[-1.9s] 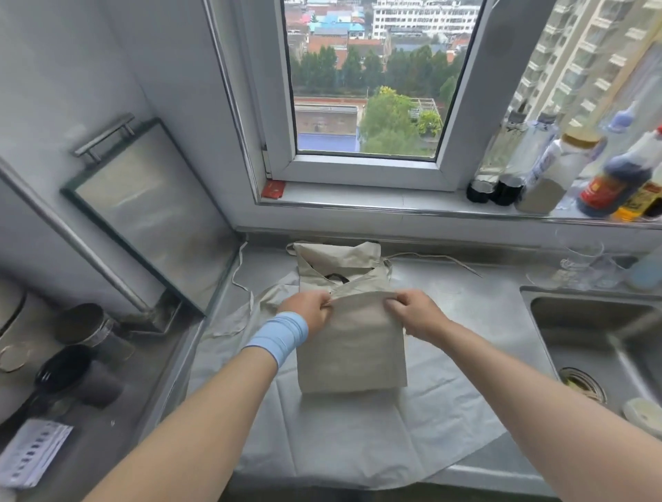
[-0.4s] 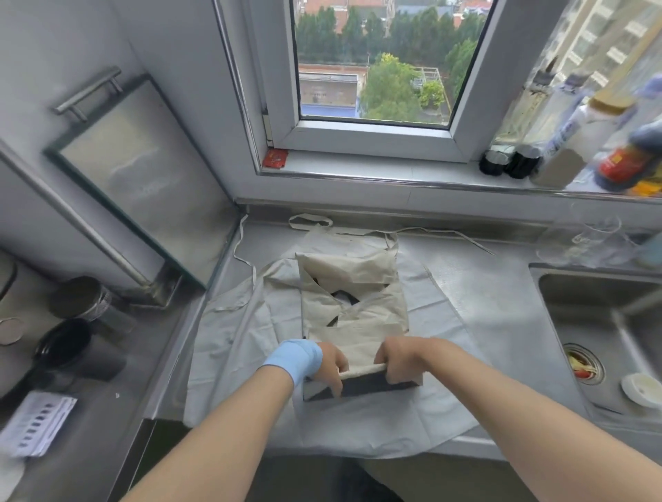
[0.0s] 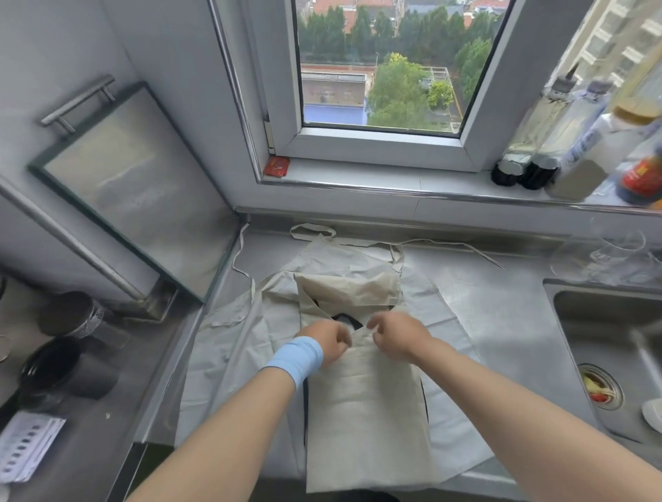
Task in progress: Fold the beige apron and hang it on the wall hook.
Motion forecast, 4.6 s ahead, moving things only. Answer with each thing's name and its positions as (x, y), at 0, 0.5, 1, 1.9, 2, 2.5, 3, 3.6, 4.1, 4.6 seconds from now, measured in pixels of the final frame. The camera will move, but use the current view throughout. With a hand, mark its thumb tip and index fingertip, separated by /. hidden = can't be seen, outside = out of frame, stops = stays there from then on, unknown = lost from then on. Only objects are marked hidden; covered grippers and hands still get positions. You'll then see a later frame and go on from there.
beige apron with black straps: (362, 378) (360, 354) (360, 333) (361, 318) (360, 324) (362, 339) (362, 354) (362, 344) (364, 348) (353, 323)
left hand: (344, 343)/(351, 345) (318, 294)/(338, 274) (370, 266)/(358, 263) (316, 232)/(326, 233) (324, 256)/(332, 254) (339, 292)/(343, 286) (360, 458)/(352, 413) (343, 413)/(345, 414) (333, 324)/(317, 317) (315, 279)/(307, 283)
right hand: (378, 333)/(369, 327) (385, 300)/(360, 270) (368, 236)/(366, 239) (365, 260)/(353, 251) (354, 270)/(342, 260) (369, 291)/(360, 282) (374, 420)/(363, 372) (381, 455)/(381, 424) (390, 314)/(394, 312) (367, 271)/(375, 274)

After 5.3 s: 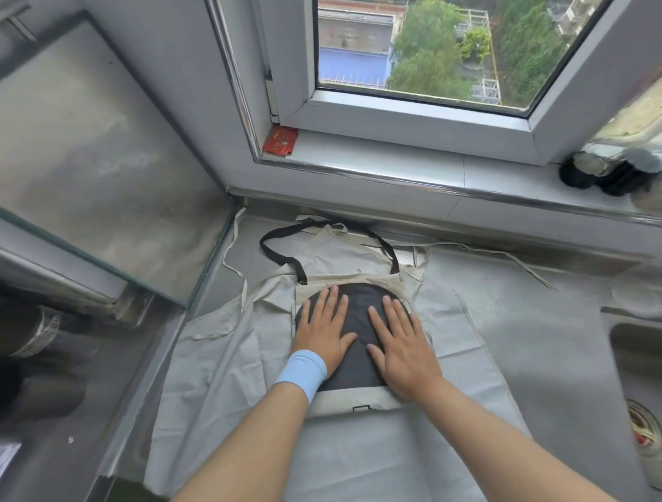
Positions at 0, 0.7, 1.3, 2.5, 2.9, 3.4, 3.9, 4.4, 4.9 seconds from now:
beige apron with black straps: (357, 344) (357, 339) (370, 349) (368, 345) (367, 342) (360, 335) (363, 334) (359, 317) (364, 312)
left hand: (352, 331)/(342, 295) (339, 434)/(342, 367) (323, 336)/(312, 342) (338, 355)/(355, 343) (341, 381)/(331, 359) (327, 345)/(335, 338) (343, 368)/(336, 344) (331, 312)/(328, 309) (359, 335)/(365, 308)
right hand: (371, 345)/(375, 312) (392, 390)/(378, 368) (397, 324)/(398, 324) (399, 339)/(387, 316) (390, 365)/(402, 366) (403, 333)/(405, 333) (389, 349)/(399, 343) (387, 310)/(399, 308) (373, 310)/(369, 292)

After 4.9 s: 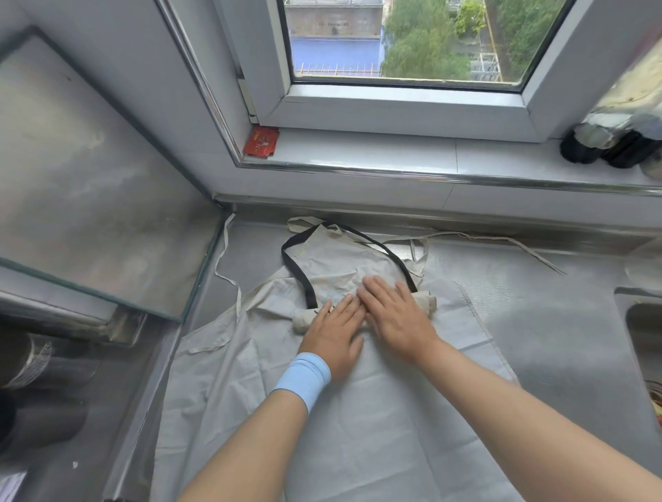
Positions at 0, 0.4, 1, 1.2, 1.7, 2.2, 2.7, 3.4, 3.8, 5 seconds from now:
beige apron with black straps: (362, 313) (362, 313) (352, 315) (342, 312) (297, 323) (215, 464) outside outside outside (163, 335)
left hand: (358, 338)/(363, 309) (351, 333)/(352, 301) (334, 323)/(335, 321) (323, 326)/(323, 326) (308, 373)/(321, 329) outside/(240, 365) outside outside/(15, 228) outside (212, 335)/(198, 325)
right hand: (371, 311)/(366, 292) (382, 319)/(383, 304) (379, 332)/(368, 300) (379, 306)/(358, 295) (337, 292)/(316, 264) (272, 386)/(261, 446) outside outside (40, 265)/(73, 279) (217, 326)/(232, 355)

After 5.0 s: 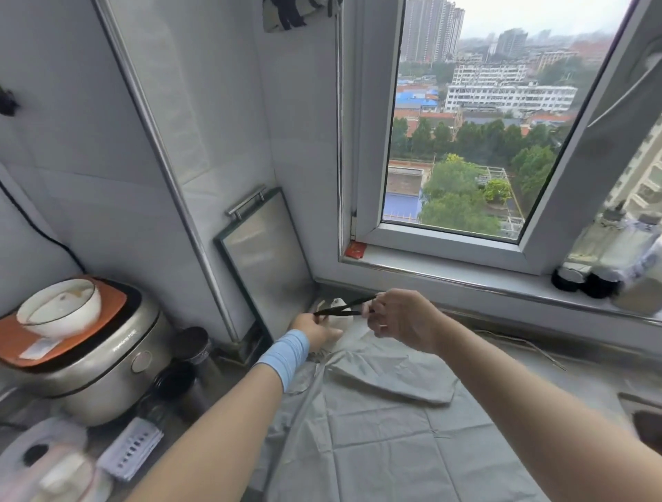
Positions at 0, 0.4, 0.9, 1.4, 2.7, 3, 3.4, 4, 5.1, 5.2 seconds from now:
beige apron with black straps: (334, 317) (363, 367) (361, 398) (359, 407) (351, 416) (348, 394) (352, 352) (317, 198) outside outside
left hand: (343, 332)/(332, 329) (350, 388)/(365, 368) (351, 412)/(367, 398) (350, 421)/(364, 422) (348, 416)/(340, 399) (352, 393)/(348, 391) (344, 348)/(345, 336) (307, 171)/(311, 183) outside outside
right hand: (376, 303)/(382, 314) (385, 380)/(387, 380) (369, 397)/(367, 403) (366, 410)/(365, 413) (359, 408)/(358, 408) (351, 379)/(352, 383) (346, 319)/(346, 323) (309, 167)/(314, 181) outside outside

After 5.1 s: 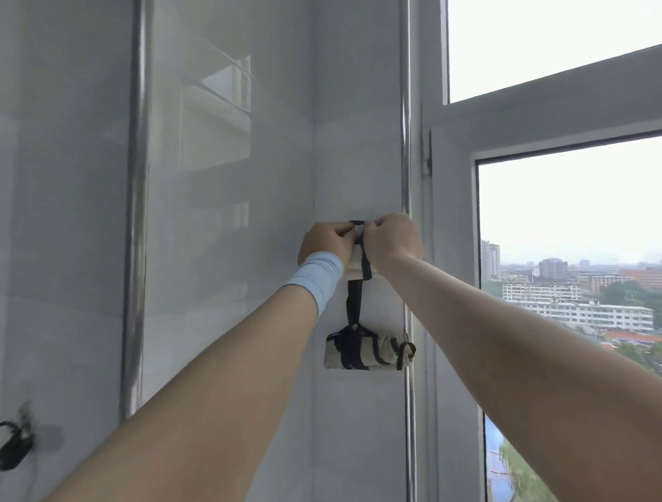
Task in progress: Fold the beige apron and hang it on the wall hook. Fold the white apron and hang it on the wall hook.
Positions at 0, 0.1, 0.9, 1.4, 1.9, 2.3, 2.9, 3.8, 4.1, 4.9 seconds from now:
beige apron with black straps: (358, 259) (357, 264) (352, 298) (350, 300) (341, 328) hidden hidden hidden hidden hidden
left hand: (356, 229)/(357, 226) (355, 237)/(359, 235) (343, 297)/(343, 274) (346, 311)/(339, 268) outside unknown
right hand: (372, 224)/(368, 241) (371, 231)/(369, 242) (367, 324)/(374, 281) (373, 325)/(373, 270) outside unknown

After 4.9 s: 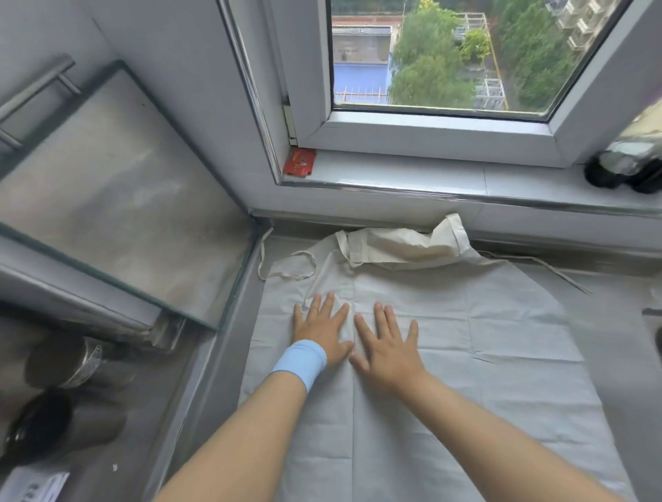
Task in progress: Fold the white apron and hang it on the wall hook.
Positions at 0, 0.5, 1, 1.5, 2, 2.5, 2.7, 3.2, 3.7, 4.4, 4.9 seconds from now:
white apron: (419, 362) (417, 385) (413, 427) (424, 482) (478, 447) (460, 418) (436, 440) (423, 385) (415, 328) (391, 343) (391, 336)
left hand: (351, 338)/(346, 301) (264, 398)/(243, 380) (251, 414)/(244, 414) (289, 470)/(275, 419) (434, 468)/(432, 434) (365, 424)/(368, 402) (347, 416)/(348, 399) (330, 273)/(340, 253) (324, 212)/(324, 220) (308, 304)/(304, 293) (303, 297)/(305, 289)
right hand: (353, 351)/(360, 316) (349, 419)/(353, 385) (344, 466)/(345, 412) (350, 474)/(338, 459) (475, 436)/(474, 448) (425, 423)/(411, 403) (417, 374)/(404, 369) (399, 271)/(379, 254) (395, 189)/(391, 176) (318, 268)/(330, 269) (369, 260)/(357, 245)

